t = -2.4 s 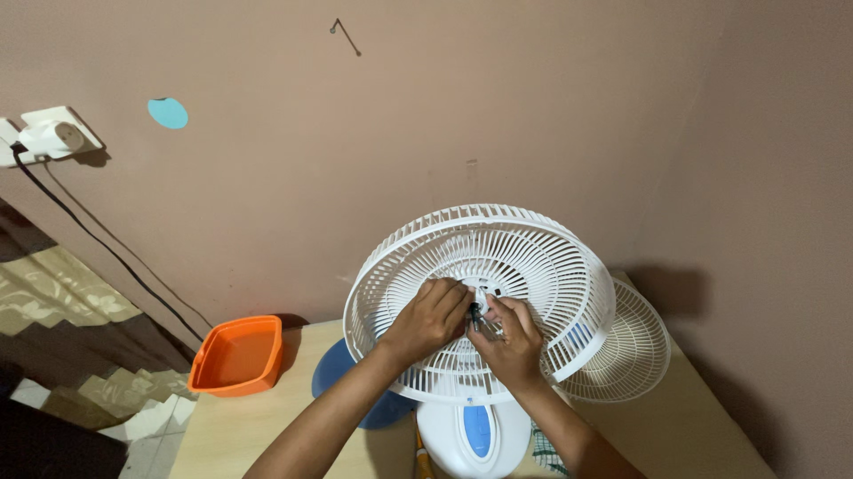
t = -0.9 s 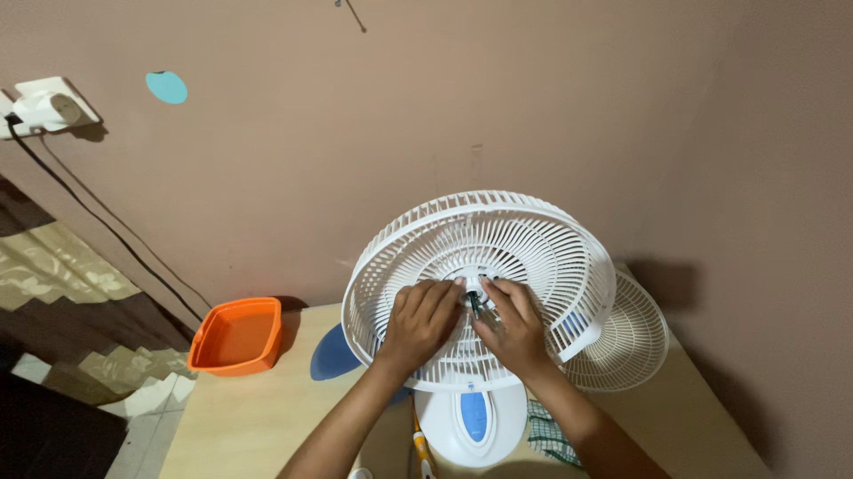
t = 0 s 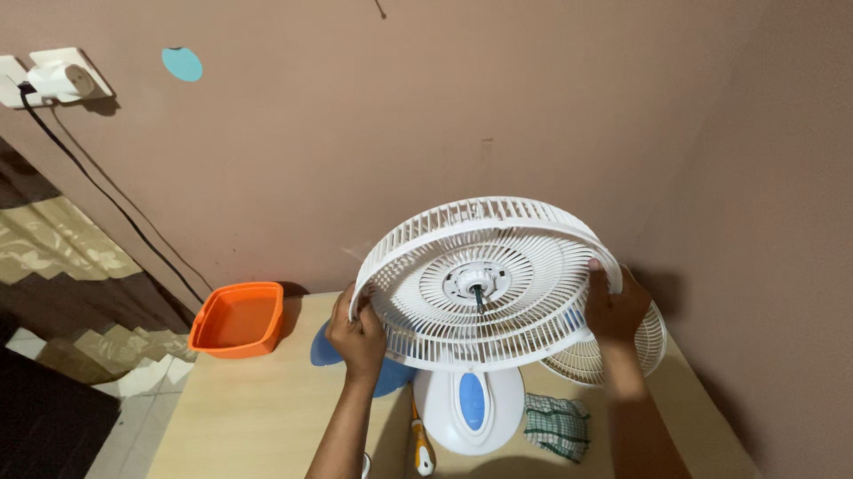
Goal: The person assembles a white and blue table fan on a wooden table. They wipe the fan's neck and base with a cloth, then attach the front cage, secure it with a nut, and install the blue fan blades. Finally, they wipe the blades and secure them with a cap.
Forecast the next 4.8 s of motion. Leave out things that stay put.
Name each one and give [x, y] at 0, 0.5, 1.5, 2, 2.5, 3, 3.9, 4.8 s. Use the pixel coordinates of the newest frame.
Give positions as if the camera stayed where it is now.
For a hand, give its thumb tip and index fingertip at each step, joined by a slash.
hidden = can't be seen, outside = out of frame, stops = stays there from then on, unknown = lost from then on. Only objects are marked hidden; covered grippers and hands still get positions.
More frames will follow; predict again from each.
left hand: [360, 299]/[358, 280] [364, 306]/[361, 288] [373, 317]/[358, 290] [360, 336]/[341, 300] [383, 357]/[362, 331] [425, 383]/[409, 361] [540, 432]/[531, 388] [388, 393]/[358, 378]
right hand: [595, 262]/[598, 260] [592, 265]/[595, 258] [594, 275]/[609, 260] [598, 316]/[635, 302] [536, 347]/[553, 331] [469, 401]/[471, 362] [532, 405]/[530, 386] [485, 445]/[486, 419]

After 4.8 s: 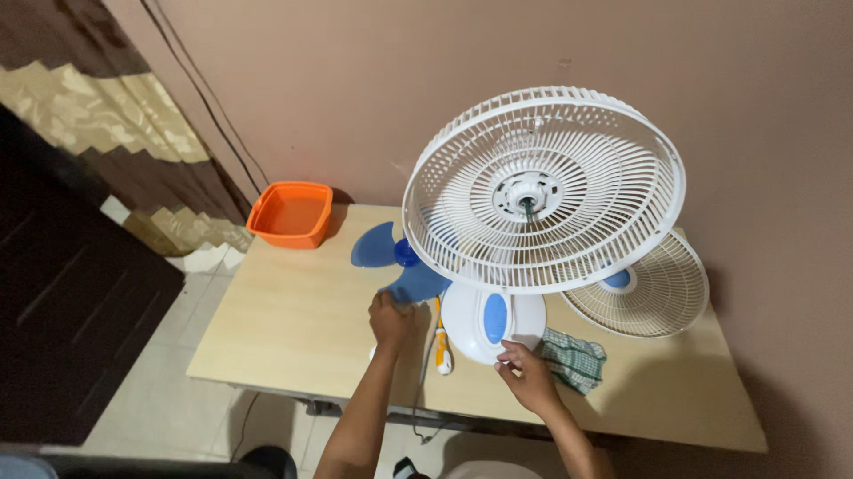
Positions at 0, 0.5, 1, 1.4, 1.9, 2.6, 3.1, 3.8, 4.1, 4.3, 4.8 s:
blue fan blades: [405, 254] [403, 247] [399, 254] [344, 300] [484, 324] [585, 337] [550, 366] [543, 322] [558, 296] [562, 285] [560, 262]
left hand: [413, 305]/[387, 286] [415, 267]/[410, 231] [411, 268]/[393, 238] [366, 313]/[322, 299] [476, 359]/[416, 327] [485, 351]/[449, 318] [455, 307]/[450, 287] [421, 324]/[429, 309] [437, 326]/[449, 305] [438, 322]/[453, 304] [454, 321]/[437, 300]
right hand: [497, 364]/[502, 343] [487, 373]/[495, 358] [475, 366]/[482, 353] [445, 356]/[457, 320] [581, 342]/[572, 321] [684, 339]/[678, 311] [653, 331]/[646, 309] [523, 353]/[577, 321] [526, 312]/[596, 276] [535, 300]/[600, 267] [532, 283]/[584, 247]

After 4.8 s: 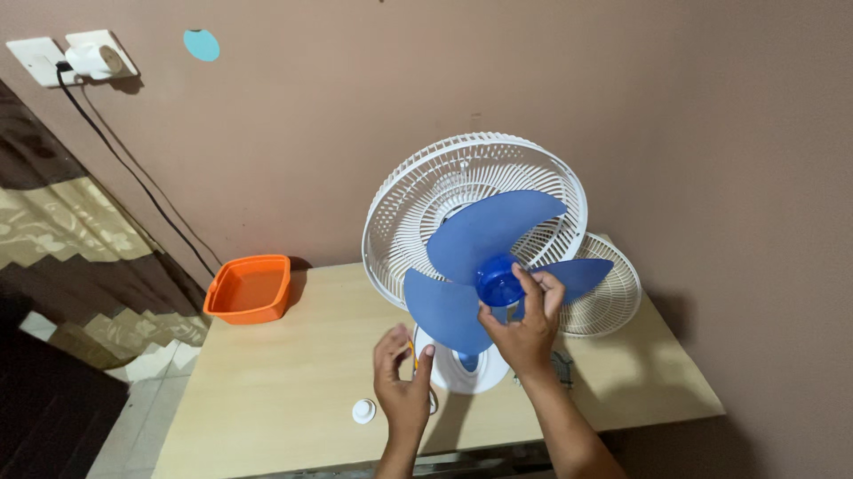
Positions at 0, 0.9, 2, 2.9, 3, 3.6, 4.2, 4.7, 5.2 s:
blue fan blades: [500, 281] [544, 312] [531, 312] [541, 329] [546, 334] [498, 298] [474, 266] stops
left hand: [426, 354]/[408, 338] [528, 342]/[522, 302] [518, 374]/[505, 322] [538, 396]/[535, 334] [541, 405]/[539, 340] [420, 301]/[473, 297] [401, 260]/[447, 253] [404, 255]/[443, 247] [408, 252]/[441, 245]
right hand: [485, 305]/[518, 266] [541, 362]/[554, 322] [504, 356]/[521, 310] [498, 356]/[518, 305] [503, 355]/[524, 303] [486, 322]/[518, 283] [452, 282]/[496, 249] stops

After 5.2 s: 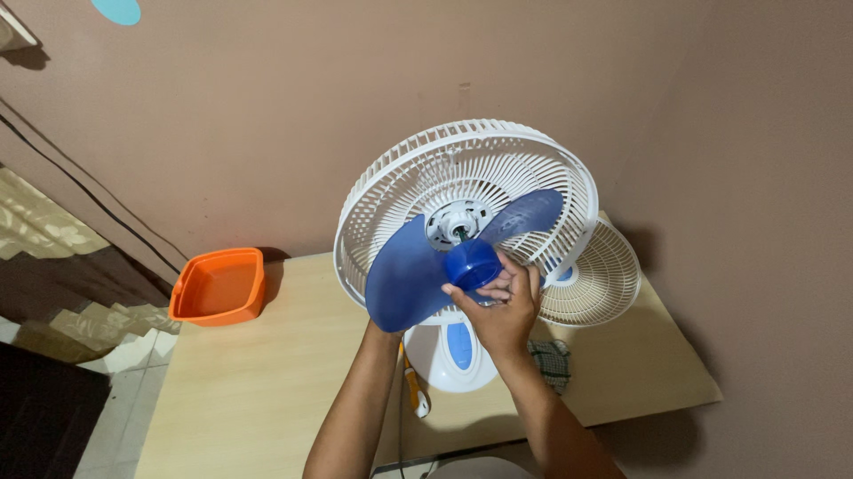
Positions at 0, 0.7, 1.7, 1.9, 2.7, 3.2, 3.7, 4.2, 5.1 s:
blue fan blades: [472, 265] [471, 256] [471, 253] [470, 250] [466, 239] stops
green and white checked cloth: [550, 365] [550, 365] [550, 365] [550, 365] [550, 365] [550, 365] [536, 361] [546, 307] [479, 273]
left hand: [398, 248]/[435, 237] [388, 259]/[415, 247] [356, 273]/[358, 230] [358, 274]/[358, 230] [360, 276]/[362, 232] [357, 276]/[338, 224] [365, 298]/[319, 272] [475, 274]/[453, 224] [449, 265]/[454, 227]
right hand: [448, 286]/[497, 250] [447, 275]/[494, 240] [447, 273]/[496, 241] [445, 271]/[492, 238] [440, 259]/[490, 229] [467, 293]/[508, 255] [523, 389]/[542, 360] [552, 330]/[561, 322] [487, 277]/[478, 280]

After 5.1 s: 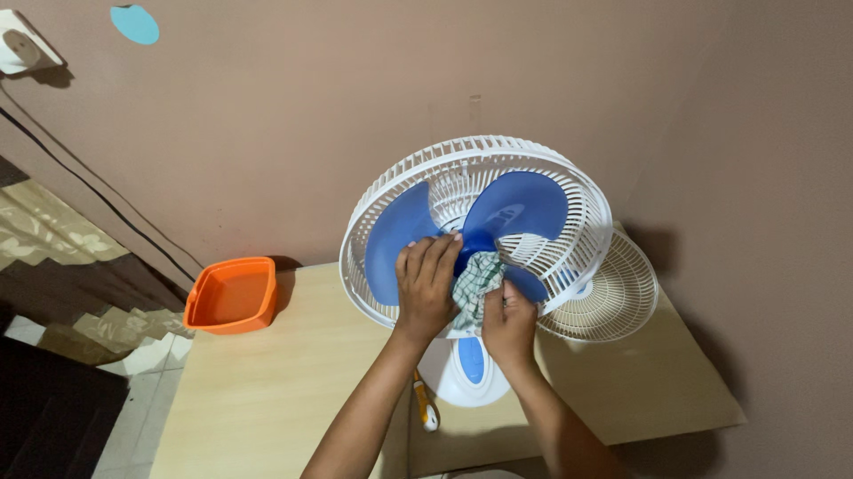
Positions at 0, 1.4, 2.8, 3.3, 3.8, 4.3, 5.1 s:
green and white checked cloth: [477, 287] [473, 301] [524, 192] [499, 197] [543, 224] [493, 193] [579, 232]
left hand: [452, 276]/[456, 238] [452, 271]/[458, 236] [481, 283]/[467, 238] [481, 283]/[463, 244] [481, 283]/[470, 237] [483, 283]/[464, 243] [493, 273]/[457, 242]
right hand: [490, 288]/[481, 290] [474, 297]/[475, 277] [500, 216]/[518, 175] [478, 229]/[481, 190] [518, 243]/[546, 206] [491, 219]/[485, 177] [568, 247]/[598, 215]

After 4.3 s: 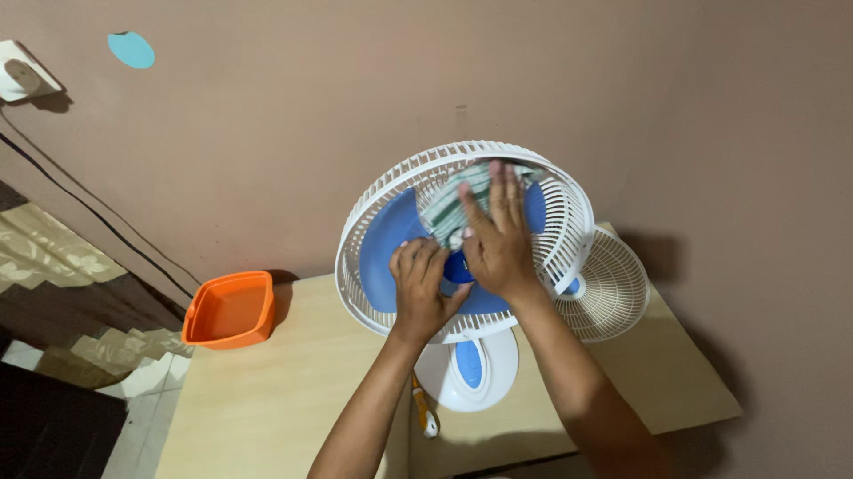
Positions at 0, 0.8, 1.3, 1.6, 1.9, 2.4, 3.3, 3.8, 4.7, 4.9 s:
green and white checked cloth: [469, 200] [555, 236] [618, 279] [525, 257] [489, 236] [507, 201] [519, 205] [484, 194] [509, 206] [470, 212]
left hand: [469, 288]/[449, 250] [478, 279]/[441, 249] [482, 290]/[432, 263] [486, 313]/[447, 291] [479, 286]/[441, 253] [478, 279]/[440, 251] [482, 275]/[445, 249] [484, 278]/[443, 253] [487, 274]/[443, 255] [478, 275]/[445, 257]
right hand: [473, 226]/[465, 186] [548, 251]/[575, 219] [601, 292]/[642, 279] [523, 274]/[528, 249] [487, 255]/[472, 236] [508, 219]/[509, 188] [514, 225]/[514, 192] [489, 208]/[475, 182] [508, 223]/[507, 190] [468, 233]/[454, 210]

